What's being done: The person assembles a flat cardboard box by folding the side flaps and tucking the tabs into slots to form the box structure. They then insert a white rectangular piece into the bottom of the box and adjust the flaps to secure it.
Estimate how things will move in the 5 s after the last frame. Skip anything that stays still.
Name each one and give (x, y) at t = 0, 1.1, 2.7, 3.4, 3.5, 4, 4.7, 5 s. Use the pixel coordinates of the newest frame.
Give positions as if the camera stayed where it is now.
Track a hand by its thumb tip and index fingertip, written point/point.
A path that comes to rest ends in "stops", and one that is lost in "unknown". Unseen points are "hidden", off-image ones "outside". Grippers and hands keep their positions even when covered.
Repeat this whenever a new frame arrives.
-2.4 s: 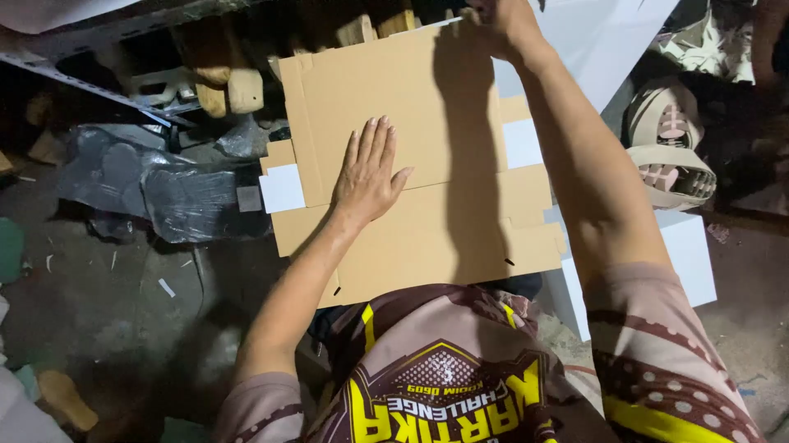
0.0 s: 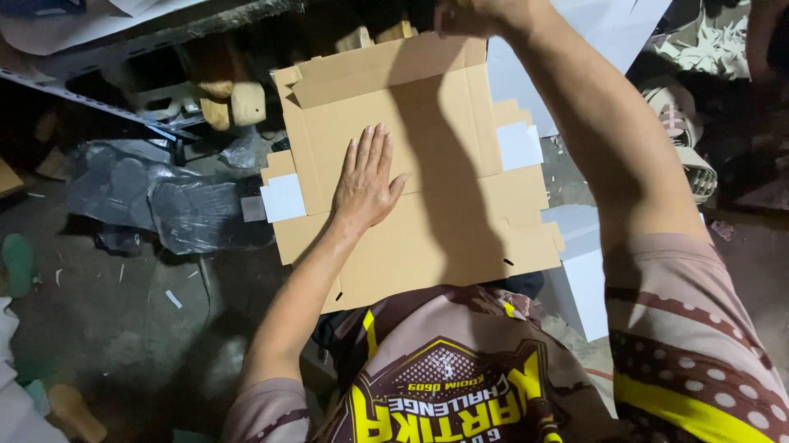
brown and white cardboard box blank: (413, 178) (415, 194) (404, 192) (413, 192) (410, 194) stops
left hand: (406, 176)/(389, 135) (406, 180)/(386, 125) (408, 176)/(379, 137) (326, 137)/(325, 128) (291, 107)/(286, 92) (303, 112)/(294, 117) (313, 111)/(306, 118) (312, 118)/(303, 121)
right hand: (449, 30)/(441, 36) (459, 123)/(456, 118) (297, 97)/(312, 119) (323, 116)/(329, 117) (327, 102)/(323, 104) (287, 124)/(292, 65) (475, 50)/(473, 59) (466, 82)/(473, 86)

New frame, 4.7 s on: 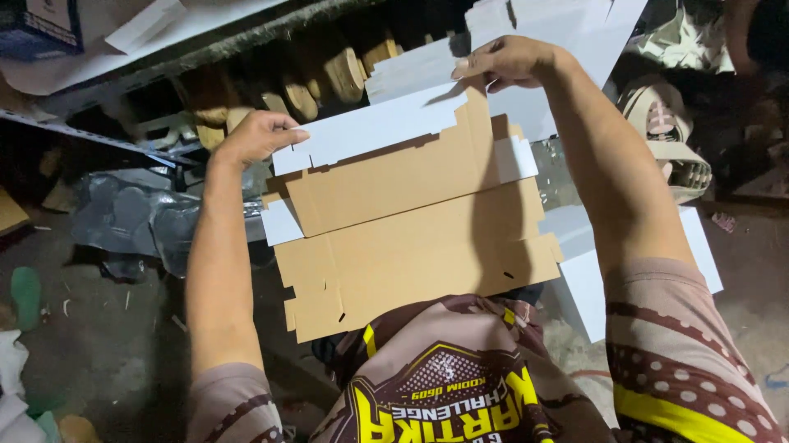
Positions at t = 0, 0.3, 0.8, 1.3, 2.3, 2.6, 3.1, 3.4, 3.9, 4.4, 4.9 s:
left hand: (307, 136)/(301, 142) (307, 142)/(298, 146) (321, 146)/(309, 149) (331, 146)/(320, 146) (346, 142)/(321, 137) (348, 149)/(315, 143) (352, 149)/(319, 143) (350, 149)/(318, 144) (335, 142)/(307, 149) (289, 130)/(272, 154) (263, 152)/(254, 122)
right hand: (459, 68)/(458, 76) (453, 100)/(460, 102) (453, 102)/(467, 104) (444, 111)/(461, 102) (351, 136)/(368, 129) (372, 126)/(383, 115) (440, 106)/(449, 100) (466, 94)/(486, 96) (468, 86)/(505, 88) (471, 80)/(506, 92) (505, 93)/(499, 62)

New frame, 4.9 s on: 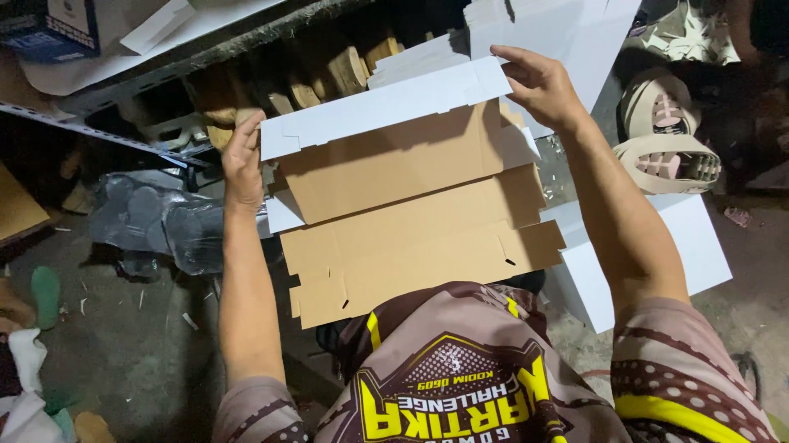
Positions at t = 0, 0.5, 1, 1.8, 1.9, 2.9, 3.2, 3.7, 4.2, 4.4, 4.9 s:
brown and white cardboard box blank: (407, 194) (406, 193) (405, 192) (402, 176) (402, 177) (413, 181) (419, 180) (418, 183) stops
left hand: (266, 141)/(258, 113) (259, 115)/(257, 118) (274, 137)/(275, 127) (275, 89)/(251, 120) (274, 88)/(250, 120) (444, 23)/outside (458, 8)/outside (464, 6)/(473, 0) (463, 7)/(464, 20) (471, 7)/(461, 29) (469, 12)/(466, 29)
right hand: (500, 80)/(494, 50) (489, 45)/(496, 59) (482, 79)/(493, 38) (467, 36)/(489, 50) (463, 34)/(491, 51) (488, 14)/(473, 15) (495, 9)/(476, 9) (492, 1)/(471, 16) (505, 9)/(506, 4) (481, 30)/(490, 8) (482, 37)/(486, 14)

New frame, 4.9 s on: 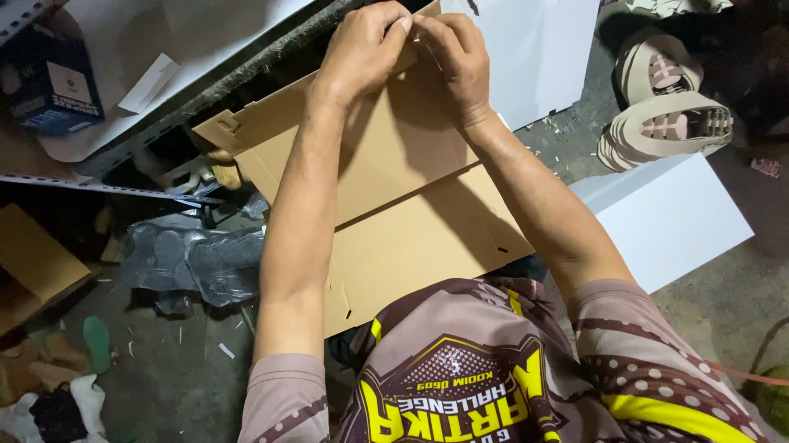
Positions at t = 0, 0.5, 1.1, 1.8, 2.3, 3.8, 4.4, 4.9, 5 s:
brown and white cardboard box blank: (392, 192) (394, 191) (390, 180) (376, 187) (361, 195) (364, 192) (354, 200) (357, 189) (370, 186)
left hand: (405, 19)/(408, 35) (402, 18)/(395, 41) (407, 13)/(408, 35) (211, 116)/(226, 110) (206, 120)/(224, 108) (200, 122)/(214, 109) (201, 128)/(212, 108) (213, 171)/(194, 134) (209, 138)/(211, 122)
right hand: (425, 39)/(420, 18) (444, 43)/(434, 39) (468, 33)/(469, 5) (447, 11)/(447, 9) (212, 117)/(215, 116) (214, 110)/(223, 114) (218, 122)/(208, 124) (183, 245)/(182, 242) (290, 188)/(277, 187)

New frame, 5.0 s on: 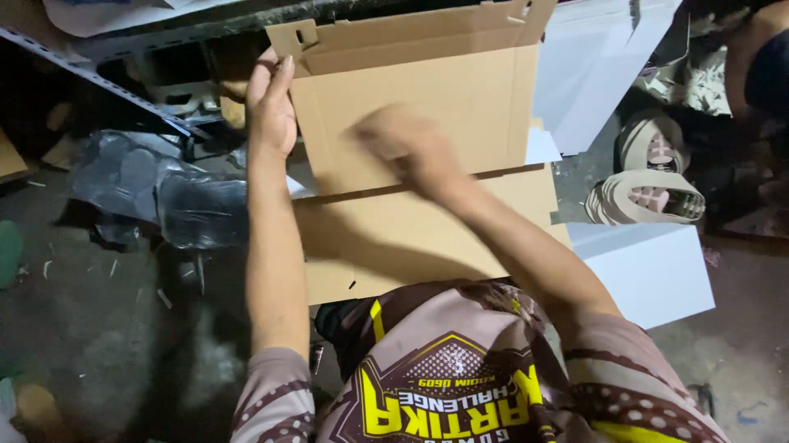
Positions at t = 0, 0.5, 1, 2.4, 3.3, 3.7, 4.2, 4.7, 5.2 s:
brown and white cardboard box blank: (428, 166) (429, 162) (415, 129) (411, 144) (438, 168) (426, 168) (436, 169) (437, 160) (439, 160)
left hand: (286, 61)/(290, 46) (305, 89)/(304, 72) (307, 97)/(305, 99) (293, 78)/(292, 78) (522, 115)/(512, 107) (513, 104)/(503, 102) (515, 103)/(505, 104) stops
right hand: (376, 140)/(362, 135) (528, 109)/(538, 92) (497, 46)/(500, 49) (532, 109)/(538, 85) (521, 105)/(535, 115) (576, 157)/(577, 140) (514, 277)/(495, 263) (505, 208)/(506, 200) (508, 221)/(533, 204)

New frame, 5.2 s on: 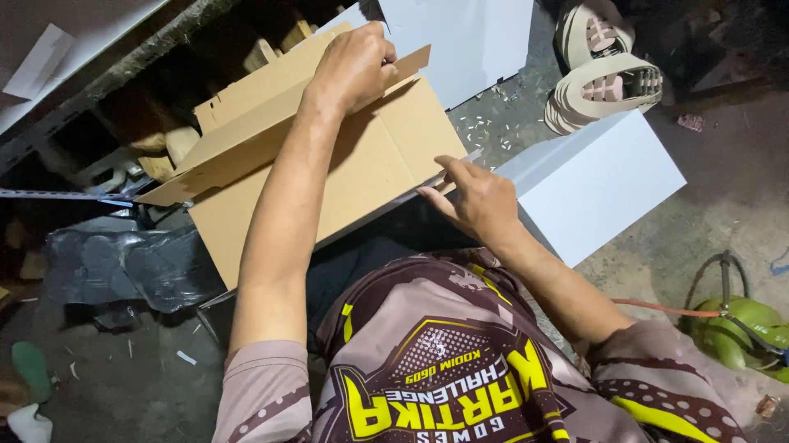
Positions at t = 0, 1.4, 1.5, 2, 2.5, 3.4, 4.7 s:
brown and white cardboard box blank: (333, 154) (331, 166) (329, 168) (327, 167) (331, 173) (347, 180) (349, 173)
left hand: (392, 66)/(386, 69) (343, 86)/(362, 64) (343, 91)/(349, 68) (350, 89)/(351, 70) (355, 80)/(360, 72) (368, 80)/(371, 85) (368, 72)/(375, 65)
right hand: (423, 188)/(439, 163) (395, 60)/(406, 50) (396, 63)/(408, 58) (384, 111)/(392, 117) (392, 94)/(399, 109) (395, 86)/(404, 100) (392, 84)/(407, 99)

